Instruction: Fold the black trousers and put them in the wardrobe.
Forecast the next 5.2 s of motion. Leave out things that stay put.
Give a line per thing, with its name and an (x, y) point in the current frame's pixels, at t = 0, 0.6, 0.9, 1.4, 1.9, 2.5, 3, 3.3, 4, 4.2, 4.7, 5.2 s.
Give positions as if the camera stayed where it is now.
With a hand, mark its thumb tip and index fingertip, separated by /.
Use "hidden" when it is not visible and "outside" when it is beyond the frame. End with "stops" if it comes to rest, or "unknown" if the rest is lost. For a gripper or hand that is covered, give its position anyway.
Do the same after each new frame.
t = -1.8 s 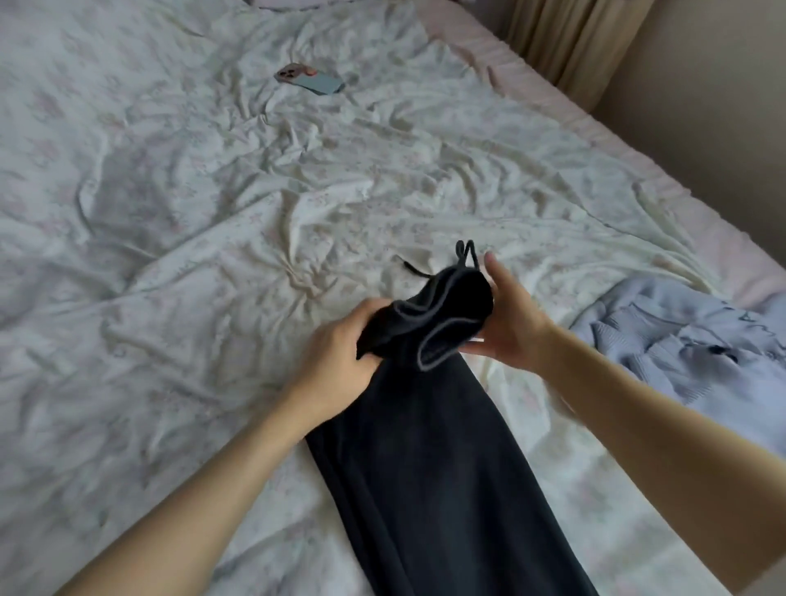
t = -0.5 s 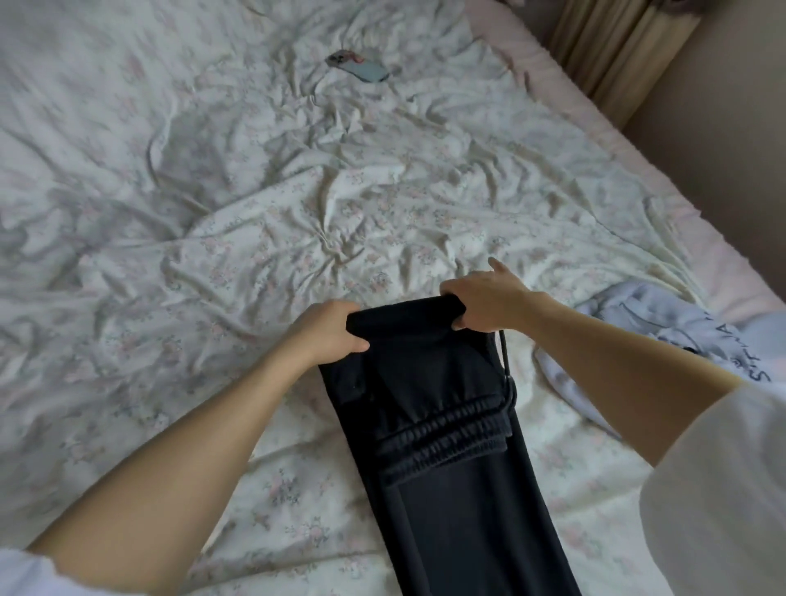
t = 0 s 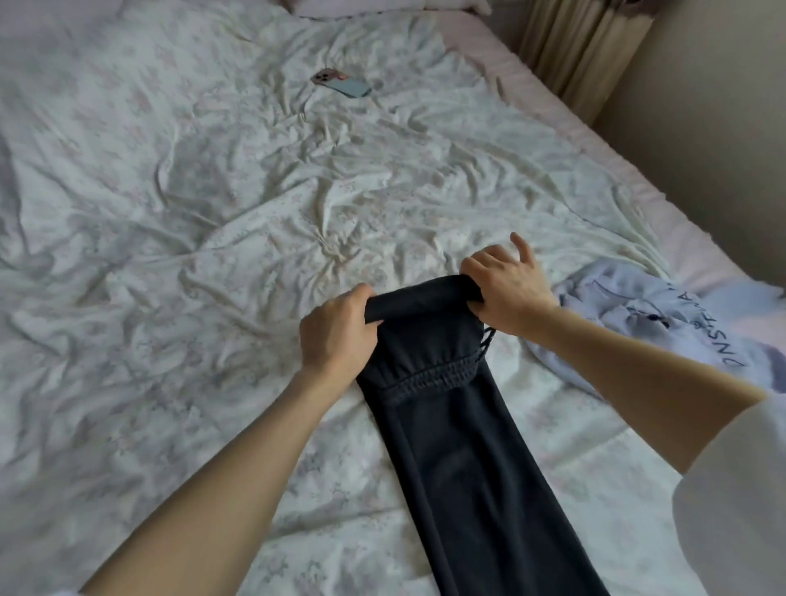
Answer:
black trousers: (452, 424) (500, 543) (505, 541) (512, 544) (490, 488) (490, 527) (491, 538) (498, 538) (490, 530) (487, 528) stops
left hand: (375, 307)/(369, 298) (473, 591)/(475, 539) (444, 462)/(431, 420) (439, 474)/(427, 457) (419, 383)/(406, 363) outside/(470, 590) (420, 479)/(401, 460) (408, 445)/(400, 479) (365, 451)/(375, 477) (363, 451)/(373, 475) (397, 488)/(401, 520) (384, 485)/(393, 505)
right hand: (466, 298)/(461, 270) (583, 542)/(530, 485) (536, 458)/(521, 436) (505, 439)/(480, 410) (483, 365)/(475, 335) (584, 583)/(547, 477) (561, 508)/(556, 488) (512, 410)/(513, 426) (536, 407)/(533, 413) (540, 408)/(538, 413) (538, 468)/(545, 484) (555, 455)/(561, 473)

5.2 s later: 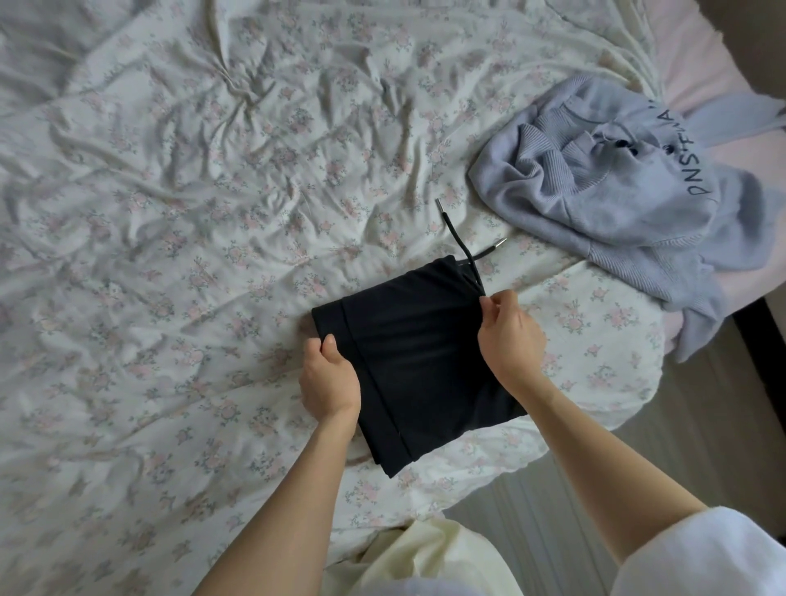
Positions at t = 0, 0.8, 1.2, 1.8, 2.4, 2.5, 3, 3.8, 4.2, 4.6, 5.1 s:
black trousers: (415, 361) (419, 357) (411, 358) (417, 360) (421, 359) (425, 364) (438, 360) hidden hidden hidden hidden
left hand: (319, 336)/(330, 352) (305, 309)/(310, 324) (346, 294)/(330, 271) (430, 326)/(441, 288) (436, 285)/(422, 241) (426, 286)/(406, 250) (422, 285)/(399, 263) unknown
right hand: (489, 295)/(493, 311) (467, 241)/(469, 244) (463, 301)/(454, 279) (426, 365)/(443, 331) (464, 371)/(491, 344) (481, 402)/(521, 391) (486, 373)/(532, 361) unknown

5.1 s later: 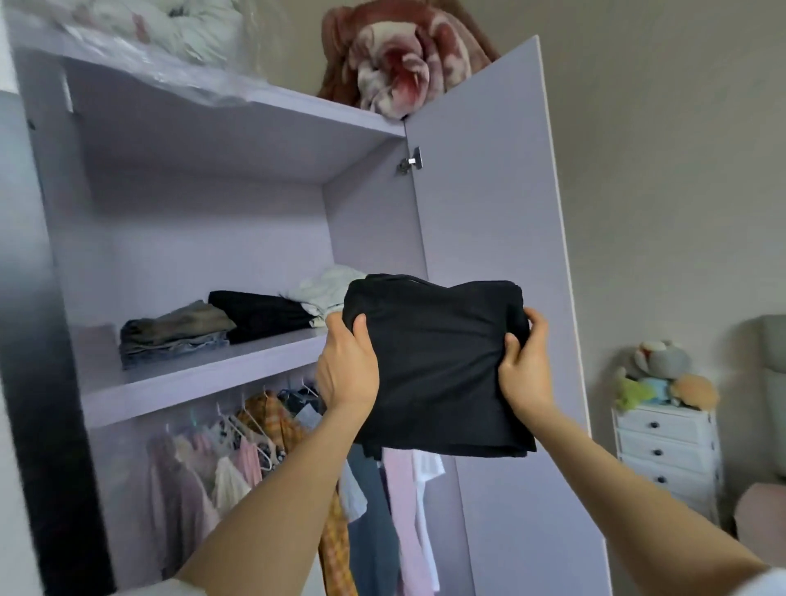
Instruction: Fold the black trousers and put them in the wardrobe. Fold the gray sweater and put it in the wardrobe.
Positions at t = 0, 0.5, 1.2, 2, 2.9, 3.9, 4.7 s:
black trousers: (435, 366) (357, 294) (270, 269) (267, 294) hidden hidden hidden
left hand: (356, 315)/(340, 322) (303, 268)/(290, 265) (230, 247)/(218, 246) (237, 292)/(231, 272) outside unknown
right hand: (512, 334)/(518, 307) (397, 266)/(400, 248) (300, 248)/(300, 238) (275, 285)/(268, 276) outside unknown

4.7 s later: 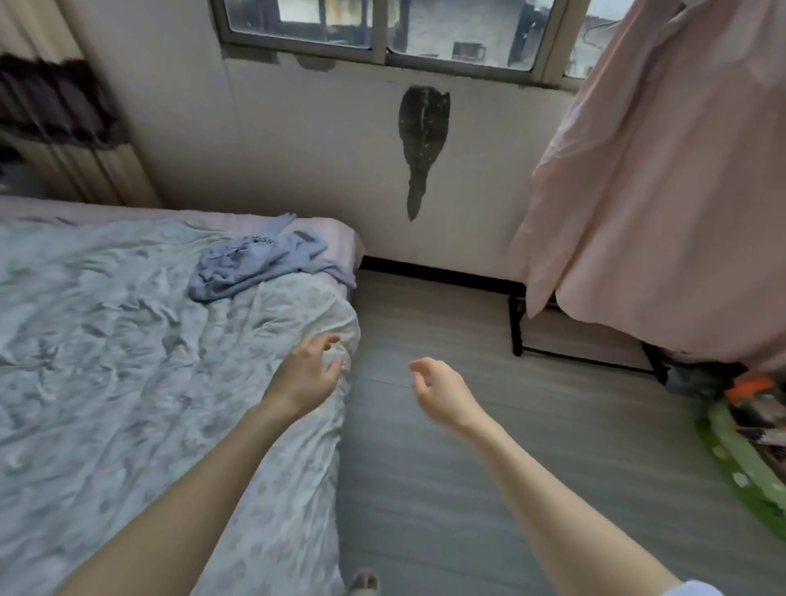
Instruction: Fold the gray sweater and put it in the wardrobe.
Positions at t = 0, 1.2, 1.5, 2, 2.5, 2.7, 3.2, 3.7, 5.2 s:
gray sweater with lettering: (258, 262) (258, 262) (257, 272) (266, 263) (215, 320) (167, 361) (156, 340) (95, 270) (79, 244)
left hand: (338, 357)/(338, 336) (219, 261)/(209, 265) (223, 283)/(205, 291) (209, 288)/(213, 281) (87, 330)/(102, 321) (2, 381)/(23, 369) outside (1, 192)/outside outside
right hand: (419, 373)/(411, 367) (257, 238)/(251, 239) (240, 259)/(235, 252) (255, 259)/(256, 256) (193, 302)/(196, 304) (143, 343)/(153, 332) (83, 315)/(69, 301) (52, 222)/(63, 212) (88, 222)/(103, 227)

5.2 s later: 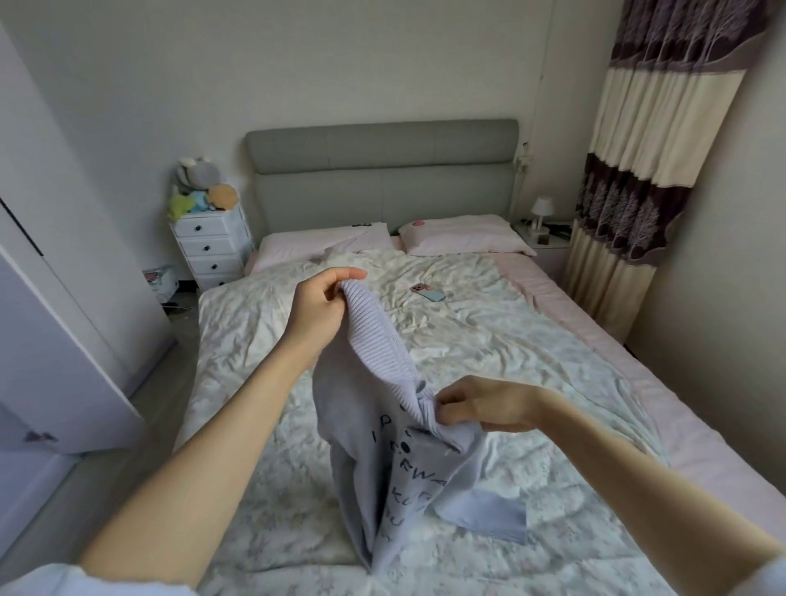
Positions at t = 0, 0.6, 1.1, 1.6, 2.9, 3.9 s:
gray sweater with lettering: (393, 442) (402, 445) (403, 484) outside outside outside
left hand: (338, 294)/(365, 273) (330, 324)/(312, 326) (310, 402)/(286, 411) (269, 516)/(256, 522) (325, 545)/(321, 550) (384, 493)/(387, 488)
right hand: (434, 419)/(439, 434) (478, 310)/(484, 323) (525, 374)/(513, 361) (549, 502)/(545, 493) (519, 514)/(524, 516) (442, 490)/(442, 489)

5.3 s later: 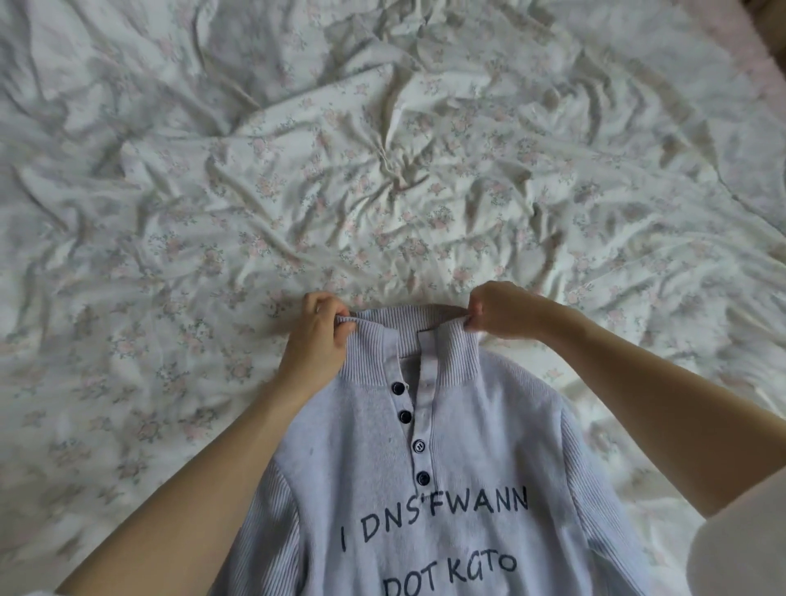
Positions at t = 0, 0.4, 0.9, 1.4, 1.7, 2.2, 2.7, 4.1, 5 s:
gray sweater with lettering: (432, 522) (436, 517) (436, 545) (471, 566) (509, 556) (515, 557) (550, 552) (433, 566) outside
left hand: (347, 319)/(341, 319) (346, 322)/(336, 302) (506, 452)/(517, 396) (534, 440)/(534, 376) (562, 428)/(579, 377) (606, 482)/(597, 461) (671, 421)/(653, 416) (295, 510)/(262, 491) outside
right hand: (462, 325)/(474, 323) (451, 303)/(459, 287) (601, 492)/(593, 485) (752, 559)/(765, 563) outside outside outside (501, 519)/(500, 463) outside/(202, 588)

